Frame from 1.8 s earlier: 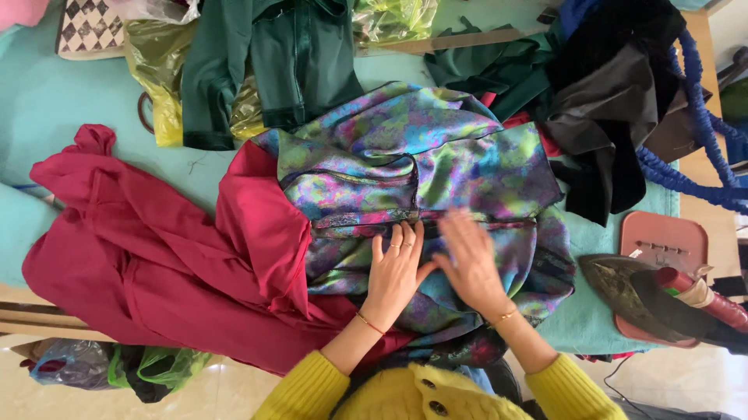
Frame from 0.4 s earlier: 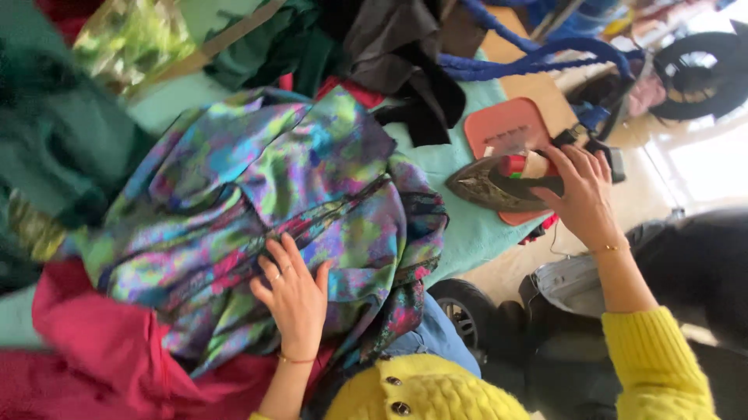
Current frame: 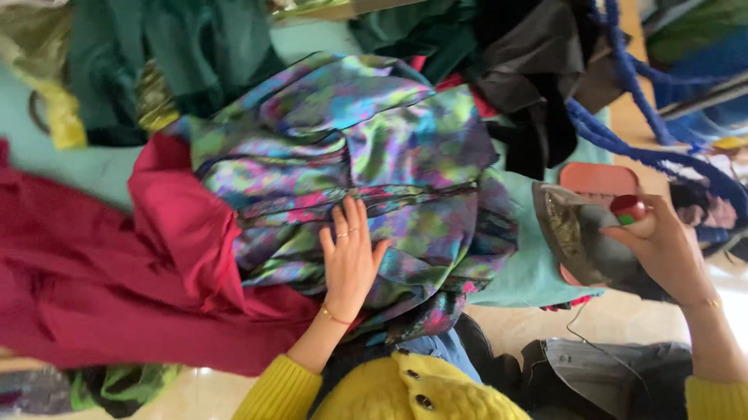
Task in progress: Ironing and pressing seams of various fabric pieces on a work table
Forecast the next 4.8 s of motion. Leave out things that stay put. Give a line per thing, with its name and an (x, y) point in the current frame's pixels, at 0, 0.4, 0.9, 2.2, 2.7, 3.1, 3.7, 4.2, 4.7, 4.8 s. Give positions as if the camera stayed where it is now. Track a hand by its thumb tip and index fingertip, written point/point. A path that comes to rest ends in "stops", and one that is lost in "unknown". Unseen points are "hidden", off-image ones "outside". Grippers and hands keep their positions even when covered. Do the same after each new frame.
steam iron with red handle: (598, 237) (426, 225) (359, 222) (389, 227) (319, 232) (235, 227) (308, 230) (334, 229) (488, 258) (527, 269)
left hand: (388, 240)/(358, 201) (383, 241)/(350, 205) (301, 233)/(273, 205) (259, 239)/(225, 203) (260, 244)/(228, 204) (208, 242)/(195, 207) (202, 241)/(196, 206) (197, 241)/(196, 206) (319, 254)/(303, 210) (335, 250)/(322, 207)
right hand: (607, 233)/(632, 204) (430, 221)/(447, 193) (375, 220)/(395, 191) (412, 227)/(426, 189) (341, 220)/(360, 186) (270, 212)/(286, 186) (329, 220)/(347, 188) (344, 220)/(358, 183) (487, 237)/(511, 213) (537, 234)/(554, 228)

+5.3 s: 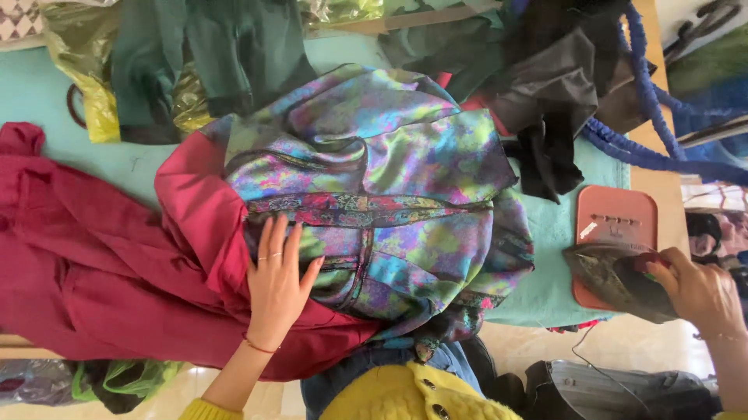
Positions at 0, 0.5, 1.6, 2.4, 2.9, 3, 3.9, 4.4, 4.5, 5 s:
steam iron with red handle: (637, 280) (623, 279) (623, 279) (623, 279) (623, 279) (623, 279) (630, 274) (477, 260) (438, 253) (422, 243)
multicolored patterned satin garment: (374, 204) (351, 212) (339, 211) stops
left hand: (320, 258)/(298, 227) (231, 262)/(199, 226) (351, 289)/(349, 253) (389, 286)/(376, 243) (385, 276)/(361, 231) (383, 277)/(361, 232) (389, 276)/(376, 230) (384, 275)/(374, 236) (384, 275)/(373, 238) (367, 264)/(361, 238)
right hand: (651, 269)/(662, 260) (508, 247)/(511, 219) (441, 214)/(431, 193) (378, 245)/(378, 223) (386, 219)/(388, 208) (397, 221)/(389, 199) (634, 275)/(655, 253) (491, 266)/(504, 238) (451, 261)/(454, 232) (436, 248)/(446, 217)

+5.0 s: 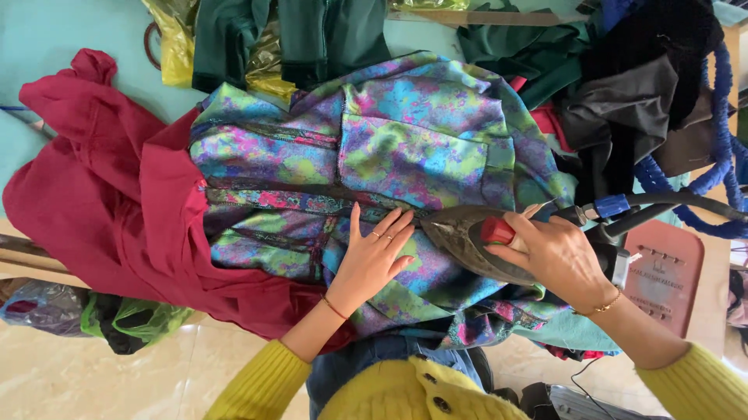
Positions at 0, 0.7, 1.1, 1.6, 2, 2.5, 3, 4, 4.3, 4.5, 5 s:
steam iron with red handle: (493, 241) (444, 228) (419, 225) (508, 258) (477, 257) (383, 215) (379, 219) (409, 236) (453, 256) (516, 276) (672, 315)
left hand: (416, 253)/(414, 227) (337, 231)/(340, 194) (320, 219)/(318, 185) (319, 222)/(316, 188) (311, 221)/(308, 186) (287, 209)/(284, 182) (315, 204)/(286, 181) (284, 201)/(283, 182) (285, 202)/(282, 183) (285, 203)/(284, 185) (323, 233)/(321, 217)
right hand: (492, 250)/(508, 222) (443, 243)/(460, 211) (409, 233)/(437, 215) (498, 259)/(530, 238) (473, 261)/(496, 219) (366, 212)/(392, 195) (369, 220)/(396, 202) (395, 239)/(418, 218) (437, 256)/(457, 225) (503, 267)/(529, 242) (699, 296)/(681, 286)

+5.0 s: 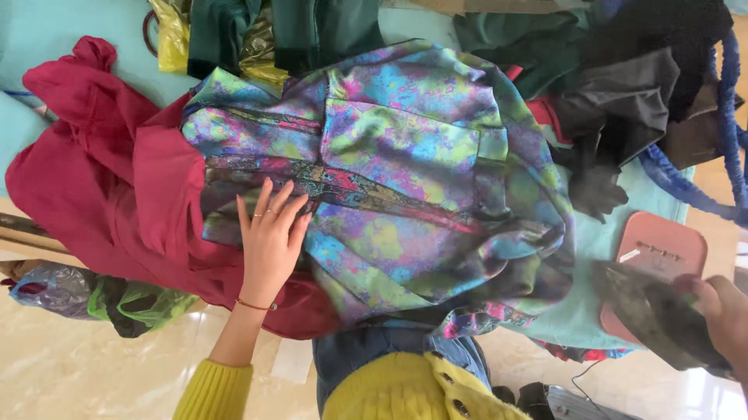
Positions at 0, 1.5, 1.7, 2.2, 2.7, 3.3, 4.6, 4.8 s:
multicolored patterned satin garment: (386, 187) (362, 194) (364, 191) (368, 188) (371, 189) (381, 179) (373, 180) (375, 180)
left hand: (307, 216)/(306, 200) (218, 212)/(182, 183) (240, 211)/(205, 185) (339, 216)/(335, 173) (301, 155)/(294, 149) (295, 146)/(286, 156) (419, 239)/(423, 208) (417, 238)/(423, 206)
right hand: (700, 295)/(680, 284) (483, 234)/(489, 206) (491, 235)/(496, 226) (527, 253)/(526, 241) (460, 183)/(463, 185) (504, 177)/(529, 143) (525, 216)/(512, 197) (536, 218)/(520, 200)

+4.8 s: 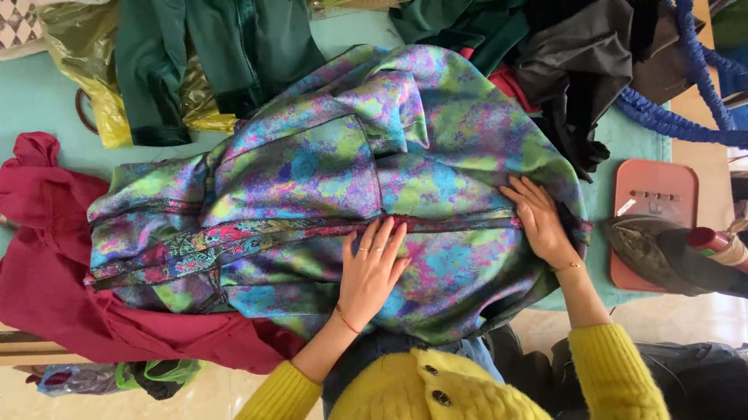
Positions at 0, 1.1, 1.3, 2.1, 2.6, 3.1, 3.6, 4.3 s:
steam iron with red handle: (676, 254) (676, 254) (676, 254) (687, 258) (633, 272) (576, 293) (509, 273) (486, 263)
left hand: (408, 257)/(405, 225) (404, 268)/(386, 233) (470, 293)/(458, 245) (378, 265)/(365, 221) (488, 351)/(491, 308) (438, 277)/(432, 243) (383, 279)/(373, 239) (347, 274)/(334, 248)
right hand: (521, 203)/(501, 187) (565, 247)/(568, 213) (689, 238)/(747, 203) (704, 255)/(728, 222) (671, 271)/(690, 220) (583, 300)/(607, 267) (501, 282)/(531, 267) (478, 275)/(506, 262)

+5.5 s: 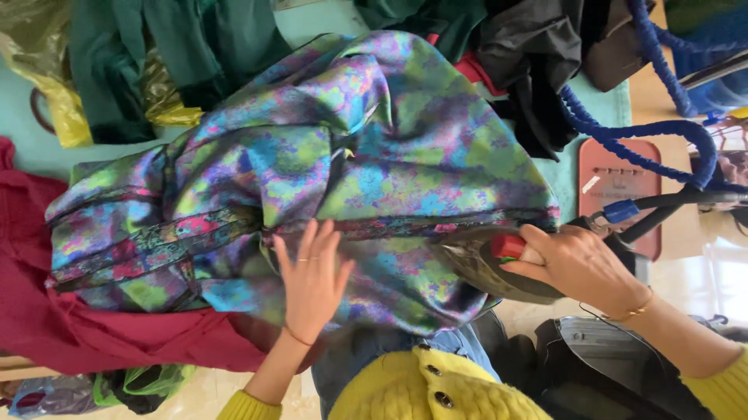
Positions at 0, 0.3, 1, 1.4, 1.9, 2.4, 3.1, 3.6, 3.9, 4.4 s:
steam iron with red handle: (512, 261) (614, 274) (664, 216) (654, 210) (654, 210) (654, 210) (654, 210) (654, 210) (644, 213) (578, 240)
multicolored patterned satin garment: (318, 192) (318, 192) (318, 192) (350, 157) (314, 184) (341, 203) stops
left hand: (352, 260)/(338, 236) (424, 289)/(417, 241) (431, 311)/(453, 270) (422, 299)/(443, 284) (491, 301)/(517, 299) (419, 249)/(420, 227) (351, 234)/(338, 188) (385, 255)/(379, 217) (393, 260)/(383, 220) (400, 260)/(385, 219)
right hand: (508, 268)/(534, 245) (638, 241)/(644, 236) (683, 190)/(692, 178) (433, 183)/(443, 165) (523, 179)/(518, 184) (528, 197)/(544, 173) (456, 285)/(456, 248) (619, 198)/(660, 179) (655, 200)/(667, 174) (592, 232)/(608, 217)

